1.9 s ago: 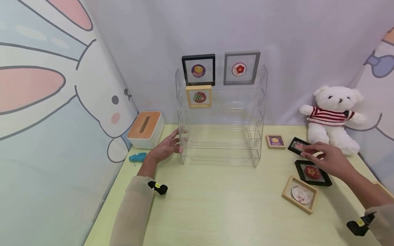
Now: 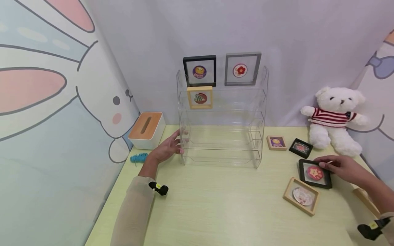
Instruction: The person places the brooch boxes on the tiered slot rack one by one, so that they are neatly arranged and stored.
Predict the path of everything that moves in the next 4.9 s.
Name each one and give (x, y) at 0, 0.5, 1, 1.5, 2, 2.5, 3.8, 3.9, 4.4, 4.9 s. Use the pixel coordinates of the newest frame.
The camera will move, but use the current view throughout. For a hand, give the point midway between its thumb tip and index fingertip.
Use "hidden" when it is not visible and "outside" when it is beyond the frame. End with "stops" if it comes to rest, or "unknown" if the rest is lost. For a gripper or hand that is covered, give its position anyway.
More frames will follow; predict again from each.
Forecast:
black brooch box with red and yellow flower badge: (315, 174) (313, 171) (311, 160) (309, 149) (302, 130) (280, 113) (240, 92) (239, 92) (236, 97) (236, 97)
right hand: (323, 164) (324, 162) (325, 153) (323, 141) (317, 121) (293, 102) (246, 81) (245, 81) (244, 86) (244, 86)

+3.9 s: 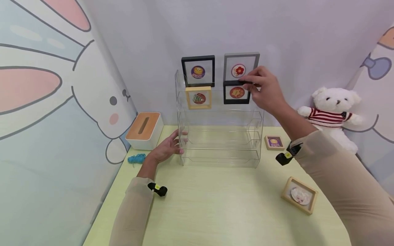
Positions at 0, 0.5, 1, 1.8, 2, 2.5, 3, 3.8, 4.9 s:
right hand: (244, 82) (243, 86) (242, 87) (271, 86) (282, 94) (295, 120) (304, 137) (310, 147) (308, 147)

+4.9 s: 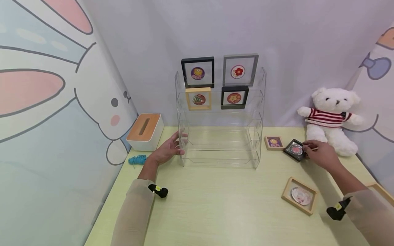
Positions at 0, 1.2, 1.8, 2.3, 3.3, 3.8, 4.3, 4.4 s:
small black brooch box with red and green badge: (296, 150) (294, 138) (285, 121) (257, 119) (209, 115) (199, 120) stops
right hand: (308, 147) (303, 132) (296, 114) (264, 111) (210, 110) (200, 114) stops

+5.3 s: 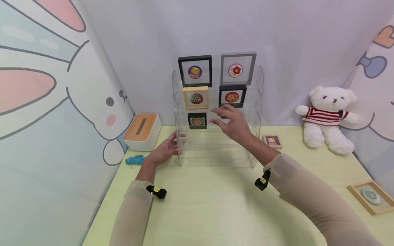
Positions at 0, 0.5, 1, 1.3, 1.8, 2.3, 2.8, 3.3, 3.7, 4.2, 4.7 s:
right hand: (211, 116) (230, 116) (251, 117) (264, 122) (279, 126) (278, 132) stops

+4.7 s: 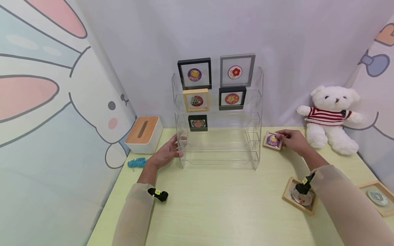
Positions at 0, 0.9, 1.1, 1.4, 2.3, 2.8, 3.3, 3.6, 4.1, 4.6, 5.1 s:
small pale pink brooch box with purple badge: (273, 141) (276, 134) (278, 131) (283, 126) (274, 117) (257, 117) (238, 117) (233, 118) (231, 119) (231, 122) (231, 123)
right hand: (279, 135) (283, 128) (286, 125) (291, 119) (281, 109) (262, 107) (242, 110) (237, 112) (235, 113) (235, 117) (236, 118)

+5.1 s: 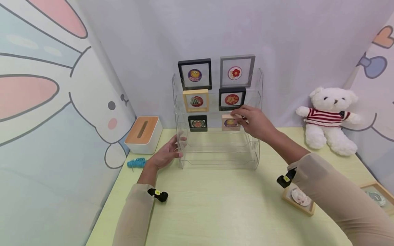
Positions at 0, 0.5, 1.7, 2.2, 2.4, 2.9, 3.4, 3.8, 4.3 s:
right hand: (236, 118) (237, 118) (266, 122) (279, 138) (286, 148) (303, 171) (310, 187) stops

